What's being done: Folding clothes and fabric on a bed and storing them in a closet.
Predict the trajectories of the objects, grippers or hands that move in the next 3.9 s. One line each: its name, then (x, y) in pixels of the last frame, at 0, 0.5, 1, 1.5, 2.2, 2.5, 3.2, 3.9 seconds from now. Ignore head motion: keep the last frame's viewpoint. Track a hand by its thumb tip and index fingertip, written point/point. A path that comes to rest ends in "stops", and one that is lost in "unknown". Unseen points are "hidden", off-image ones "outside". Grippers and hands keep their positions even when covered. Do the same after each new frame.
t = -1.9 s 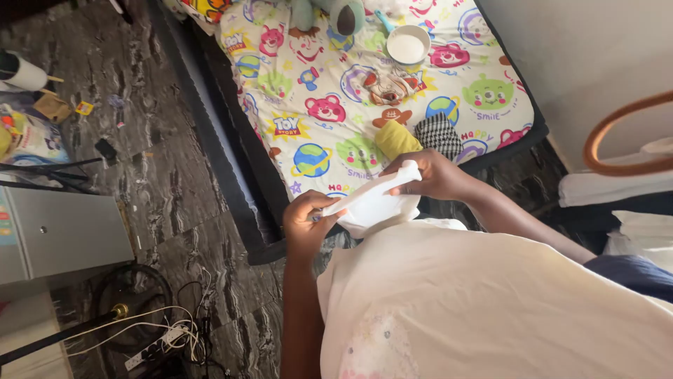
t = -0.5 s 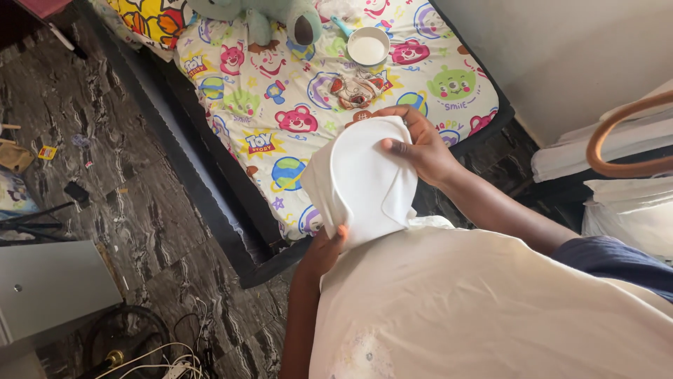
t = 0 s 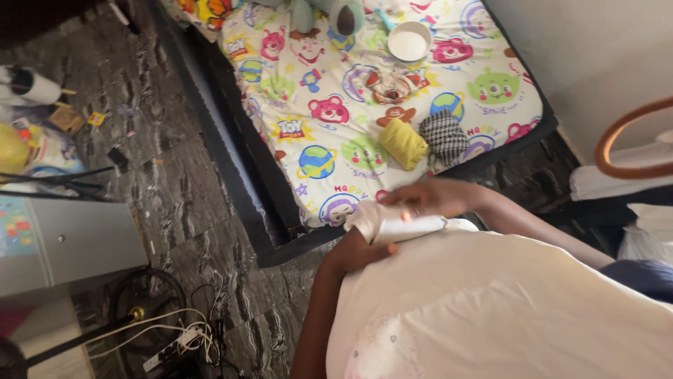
white padded bra top: (389, 223) (376, 206) (366, 166) (373, 187) (359, 180) (347, 191) (365, 214) (385, 198)
left hand: (396, 251)/(385, 204) (351, 209)/(333, 197) (377, 207)/(362, 176) (344, 199)/(351, 184) (338, 187)/(335, 180) (337, 192)/(322, 197) (330, 233)/(327, 192) (362, 254)/(366, 216)
right hand: (403, 221)/(384, 202) (391, 210)/(375, 190) (387, 229)/(360, 189) (400, 181)/(388, 141) (380, 192)/(369, 132) (378, 177)/(382, 147) (381, 224)/(371, 210) (400, 177)/(394, 140)

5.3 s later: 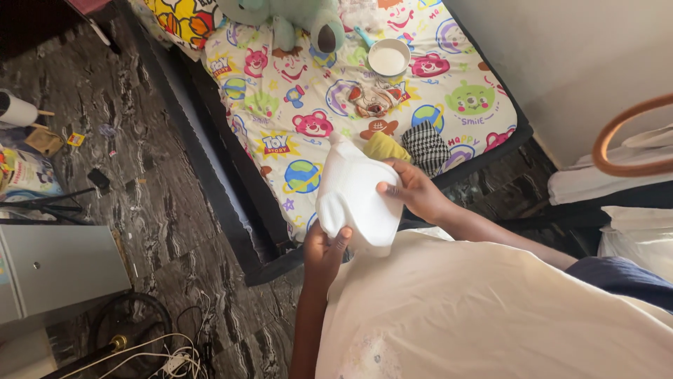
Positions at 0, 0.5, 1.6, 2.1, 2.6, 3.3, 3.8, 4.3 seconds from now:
white padded bra top: (357, 197) (356, 189) (390, 221) (409, 206) (418, 211) (474, 240) (467, 246) (453, 251)
left hand: (349, 229)/(347, 214) (333, 220)/(332, 212) (360, 220)/(357, 202) (371, 202)/(363, 179) (407, 232)/(401, 201) (445, 232)/(443, 226) (437, 256)/(437, 236) (443, 270)/(430, 237)
right hand: (381, 185)/(372, 172) (387, 171)/(379, 167) (406, 224)/(395, 204) (430, 200)/(420, 189) (437, 210)/(426, 194) (511, 239)/(498, 213) (499, 243)/(489, 217) (479, 225)/(451, 208)

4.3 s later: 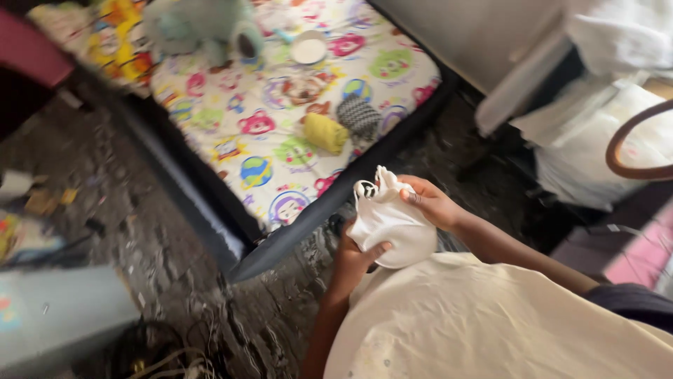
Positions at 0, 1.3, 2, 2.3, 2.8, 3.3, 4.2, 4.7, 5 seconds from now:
white padded bra top: (392, 223) (307, 241) (328, 234) (342, 225) (360, 218) (365, 222) (361, 213) (366, 211) (349, 218)
left hand: (386, 243)/(372, 218) (284, 274)/(281, 246) (309, 256)/(297, 243) (317, 254)/(318, 244) (340, 237)/(336, 225) (353, 245)/(349, 226) (339, 242)/(337, 220) (332, 236)/(336, 232) (338, 240)/(300, 222)
right hand: (404, 193)/(383, 186) (315, 229)/(296, 209) (349, 225)/(334, 209) (371, 219)/(350, 197) (383, 223)/(359, 197) (380, 215)/(363, 195) (381, 211)/(366, 197) (381, 213)/(375, 198) (375, 227)/(367, 208)

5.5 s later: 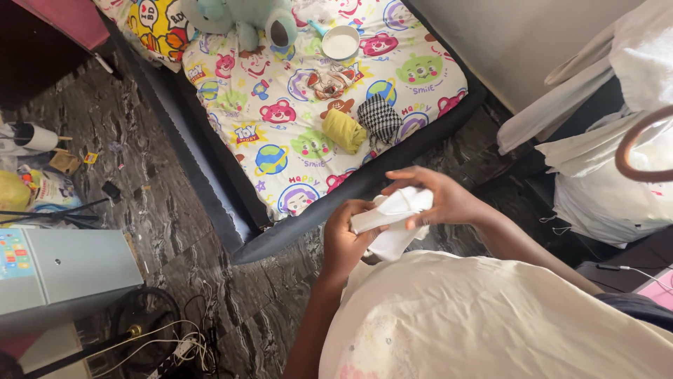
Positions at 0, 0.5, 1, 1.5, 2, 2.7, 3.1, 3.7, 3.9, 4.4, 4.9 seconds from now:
white padded bra top: (395, 219) (391, 219) (380, 215) (375, 222) (365, 209) (370, 206) (384, 205) (399, 217) (400, 226) (395, 225) (398, 218)
left hand: (387, 226)/(373, 211) (392, 236)/(374, 202) (361, 220)/(363, 207) (349, 226)/(349, 205) (340, 226)/(350, 209) (341, 213)/(357, 204) (364, 224)/(340, 198) (396, 247)/(389, 221) (392, 244)/(385, 232) (356, 221)/(365, 237) (380, 244)/(385, 234)
right hand: (406, 228)/(389, 178) (401, 224)/(395, 194) (405, 219)/(399, 193) (432, 182)/(430, 179) (402, 251)/(388, 231) (410, 220)/(389, 182) (404, 220)/(394, 203) (425, 227)/(407, 227) (428, 220)/(402, 214) (420, 208)/(422, 197) (419, 197)/(425, 188)

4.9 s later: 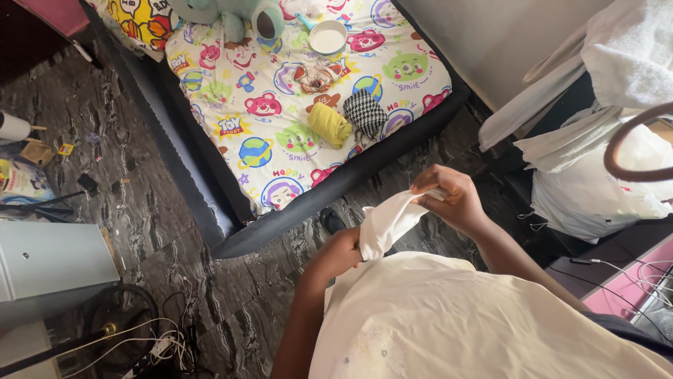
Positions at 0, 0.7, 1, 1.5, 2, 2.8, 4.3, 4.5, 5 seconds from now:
white padded bra top: (390, 222) (386, 208) (388, 216) (389, 216) (383, 221) (396, 210) (392, 228) (389, 223) (386, 208)
left hand: (372, 249)/(377, 240) (349, 218)/(356, 208) (365, 235)/(362, 202) (362, 221)/(362, 211) (334, 218)/(342, 221) (356, 234)/(350, 222) (355, 234)/(355, 224) (352, 233)/(349, 225) (332, 215)/(346, 208)
right hand: (411, 201)/(416, 192) (417, 199)/(423, 189) (415, 201)/(420, 191) (420, 213)/(406, 196) (419, 212)/(414, 198) (428, 205)/(423, 194) (417, 196)/(410, 193) (423, 194)/(418, 196) (434, 192)/(429, 192)

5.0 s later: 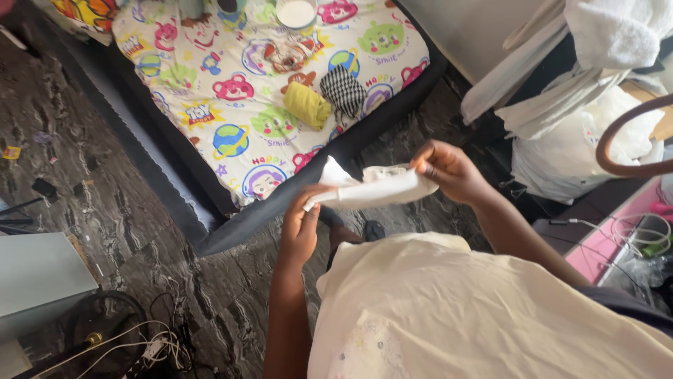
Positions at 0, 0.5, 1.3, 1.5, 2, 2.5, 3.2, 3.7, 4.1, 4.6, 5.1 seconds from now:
white padded bra top: (373, 187) (377, 215) (388, 218) (390, 210) (391, 210) (392, 203) (385, 200) (378, 214) (379, 204) (379, 203) (405, 223)
left hand: (317, 201)/(331, 191) (328, 207)/(341, 196) (340, 243)/(365, 231) (352, 252)/(366, 239) (363, 251)/(365, 222) (363, 232)/(365, 213) (358, 219)/(363, 209) (356, 225)/(353, 209) (351, 224)/(349, 214) (346, 233)/(343, 226) (352, 249)/(376, 225)
right hand: (422, 166)/(417, 166) (407, 183)/(404, 185) (417, 166)/(411, 172) (417, 154)/(412, 159) (421, 156)/(414, 160) (424, 156)/(418, 159) (428, 224)/(394, 181) (405, 221)/(387, 199) (419, 200)/(398, 186) (409, 198)/(406, 185) (430, 207)/(422, 194)

